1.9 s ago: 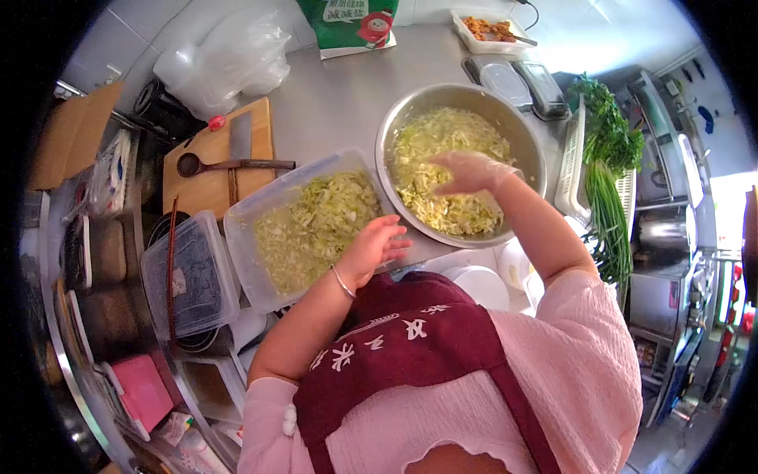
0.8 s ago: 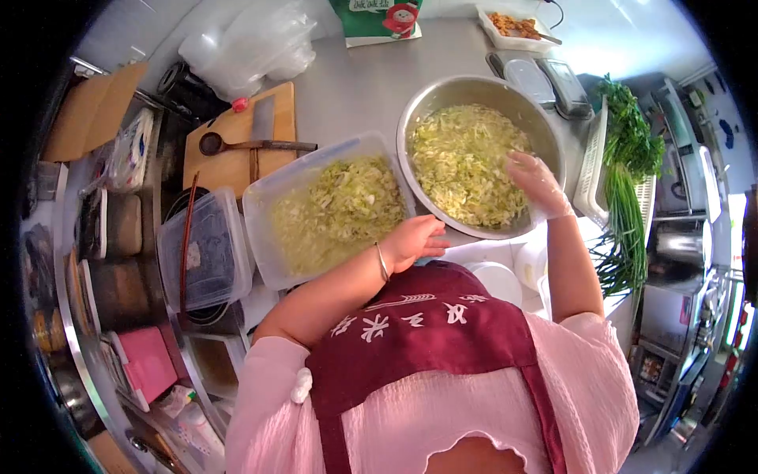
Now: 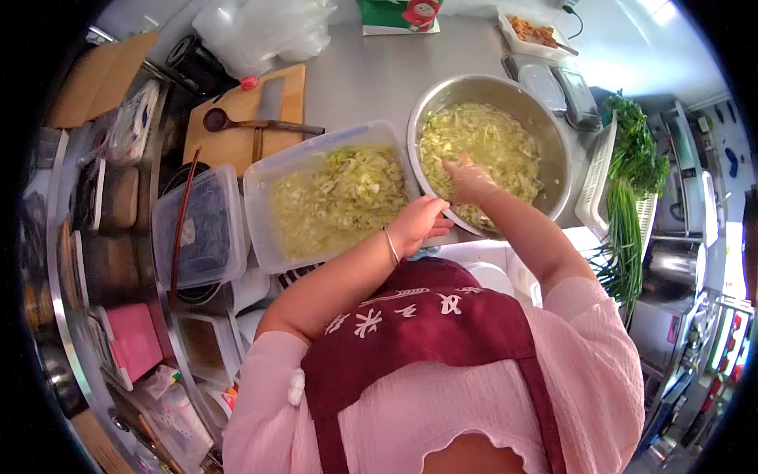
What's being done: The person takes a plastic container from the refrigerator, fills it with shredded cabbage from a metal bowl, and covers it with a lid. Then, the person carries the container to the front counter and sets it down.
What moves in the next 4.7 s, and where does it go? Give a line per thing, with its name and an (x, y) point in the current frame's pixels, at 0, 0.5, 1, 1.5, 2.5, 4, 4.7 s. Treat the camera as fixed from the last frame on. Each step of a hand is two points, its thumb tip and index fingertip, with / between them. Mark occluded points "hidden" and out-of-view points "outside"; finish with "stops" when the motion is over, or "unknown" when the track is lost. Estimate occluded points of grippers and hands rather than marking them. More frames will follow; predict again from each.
shredded cabbage: (478, 160) (476, 162) (476, 165) (391, 142) (480, 162) stops
left hand: (446, 202)/(450, 207) (359, 213)/(368, 199) (299, 235)/(315, 217) (272, 245)/(287, 229) (256, 254)/(268, 245) (442, 223)/(449, 229) (457, 209)/(465, 213)
right hand: (457, 198)/(447, 162) (466, 183)/(462, 155) (477, 164)/(484, 131) (361, 184)/(364, 130) (292, 215)/(281, 191) (536, 162)/(530, 164) (536, 132)/(533, 131)

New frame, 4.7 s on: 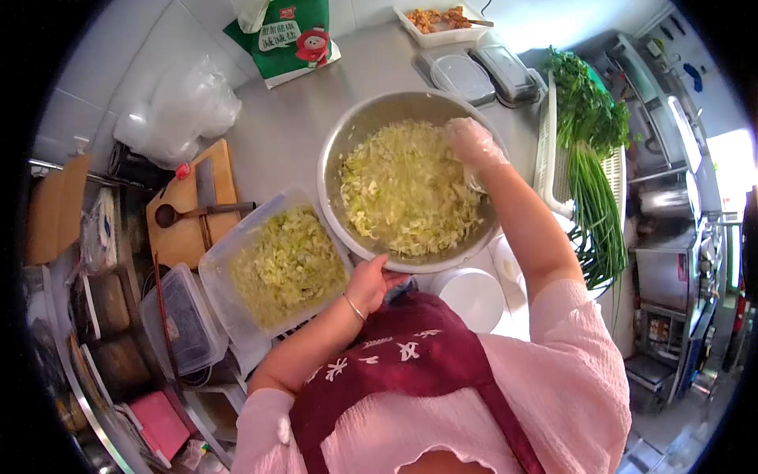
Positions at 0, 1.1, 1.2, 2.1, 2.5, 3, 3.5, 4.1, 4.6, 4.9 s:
large metal bowl: (413, 181) (411, 180) (412, 181) (411, 181) (421, 175) (395, 165) (339, 168) (306, 168) (271, 172) (244, 190)
shredded cabbage: (409, 187) (407, 189) (407, 189) (409, 189) (417, 184) (380, 191) (316, 218) (285, 232) (261, 250) (244, 265)
left hand: (385, 254)/(397, 253) (386, 246)/(394, 246) (384, 243)/(392, 242) (384, 247)/(387, 247) (380, 250)/(384, 251) (345, 289)/(356, 284) (316, 301)/(326, 299) (318, 293)/(326, 289) (309, 287)/(313, 289) (306, 286)/(312, 283)
right hand: (454, 137)/(453, 136) (438, 145)/(434, 145) (455, 140)/(451, 135) (473, 107)/(473, 110) (489, 91)/(492, 94) (445, 37)/(454, 44) (287, 36)/(312, 25) (164, 99)/(196, 71) (124, 143)/(127, 115) (100, 231)/(98, 209)

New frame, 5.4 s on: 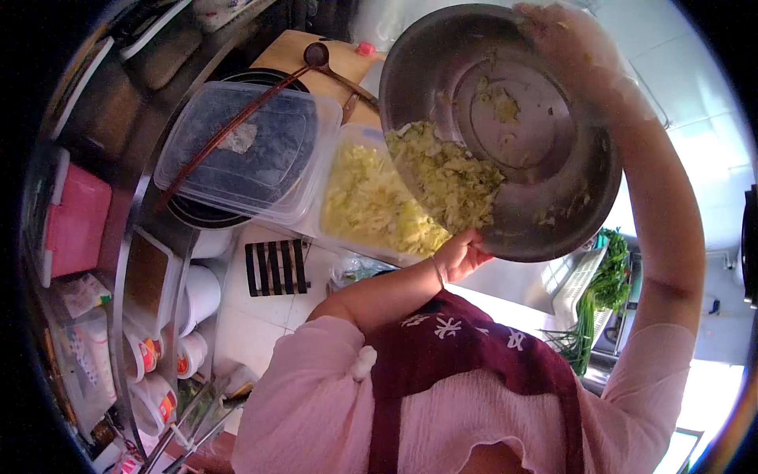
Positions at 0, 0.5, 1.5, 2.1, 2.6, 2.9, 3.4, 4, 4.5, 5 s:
large metal bowl: (500, 132) (497, 129) (501, 128) (527, 145) (520, 128) (533, 135) (535, 129) (541, 122) (526, 115) (522, 106)
shredded cabbage: (441, 180) (425, 192) (433, 191) (484, 216) (498, 218) stops
left hand: (480, 232)/(492, 235) (483, 231)/(493, 233) (482, 228)/(487, 244) (429, 82)/(410, 66) (437, 68)/(435, 52) (462, 63)/(445, 63) (442, 40)/(423, 57) (434, 37)/(414, 55) (414, 32)/(396, 55) (388, 40)/(379, 60)
right hand: (539, 21)/(536, 11) (527, 20)/(528, 28) (540, 78)/(537, 47) (566, 69)/(549, 44) (577, 142)/(582, 129) (475, 67)/(483, 53) (483, 76)/(472, 63) (465, 81)/(446, 70) (552, 77)/(545, 50) (496, 129)/(493, 119)

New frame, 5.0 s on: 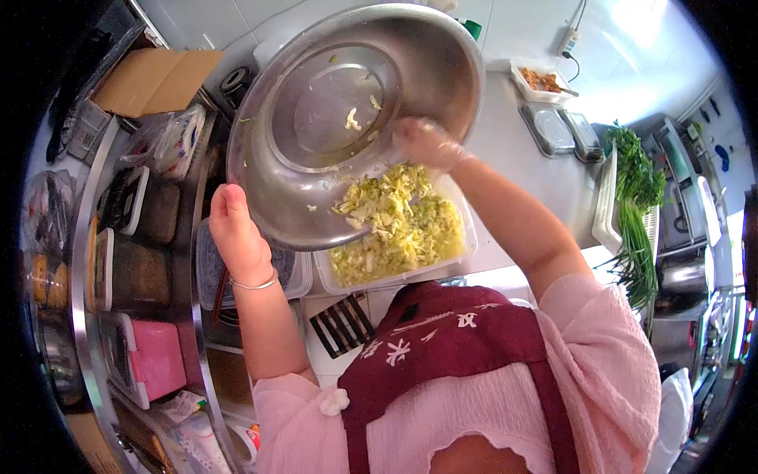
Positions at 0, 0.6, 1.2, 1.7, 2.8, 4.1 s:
large metal bowl: (355, 126) (364, 130) (360, 123) (368, 130) (407, 126) (391, 126)
shredded cabbage: (396, 219) (396, 219) (394, 210) (397, 211) (391, 238) (391, 238)
left hand: (228, 183)/(241, 188) (229, 195)/(244, 208) (224, 191)/(240, 191) (238, 201)/(250, 210) (281, 198)/(287, 208) (262, 193)/(272, 202)
right hand: (401, 133)/(398, 125) (359, 152)/(353, 145) (423, 109)/(414, 104) (427, 151)/(416, 138) (391, 143)/(390, 138) (385, 214)/(390, 211)

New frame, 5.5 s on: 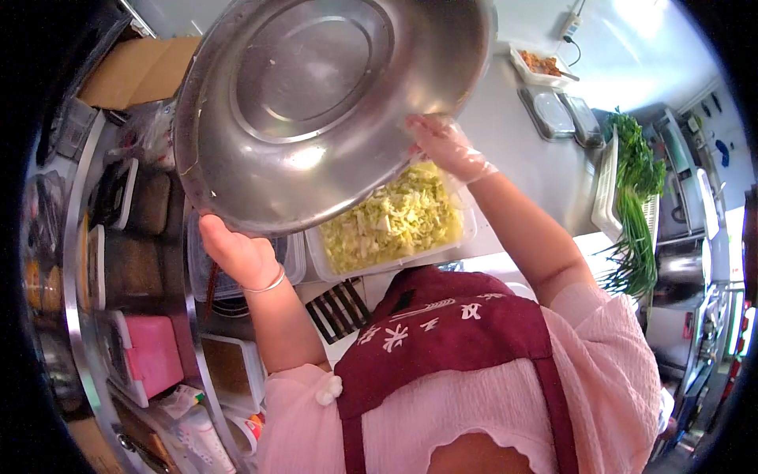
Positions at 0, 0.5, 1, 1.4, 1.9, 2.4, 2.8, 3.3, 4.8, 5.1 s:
large metal bowl: (332, 101) (324, 94) (321, 90) (310, 100) (290, 102) (291, 108) (300, 99) (364, 74) (493, 113) (493, 113)
left hand: (202, 219)/(208, 178) (203, 212)/(212, 177) (191, 227)/(203, 180) (185, 230)/(198, 188) (178, 242)/(186, 200) (181, 241)/(185, 202) (182, 234)/(191, 188) (234, 151)/(257, 119) (433, 87)/(435, 102) (417, 89)/(413, 88)
right hand: (412, 132)/(402, 131) (384, 205)/(381, 201) (405, 188)/(402, 186) (454, 102)/(443, 98) (424, 145)/(418, 139) (415, 164)/(414, 160) (398, 198)/(401, 194) (480, 195)/(471, 198) (579, 218)/(567, 220) (536, 194)/(523, 197)

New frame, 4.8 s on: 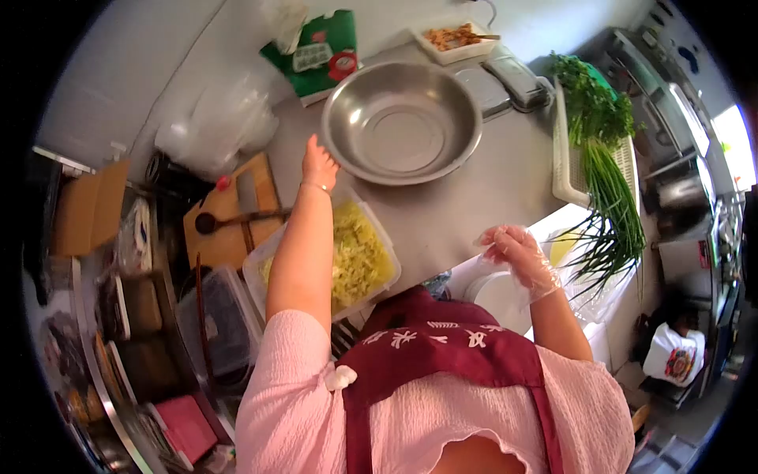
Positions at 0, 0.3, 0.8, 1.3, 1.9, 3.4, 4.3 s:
left hand: (312, 136)/(328, 144) (269, 172)/(275, 163) (258, 350)/(264, 343) (288, 348)/(287, 345) (302, 328)/(299, 325) (286, 283)/(281, 285) (292, 295)/(284, 287)
right hand: (498, 234)/(486, 239) (426, 233)/(418, 236) (328, 295)/(330, 292) (320, 276)/(320, 272) (311, 277)/(307, 269) (301, 256)/(295, 269) (308, 290)/(312, 280)

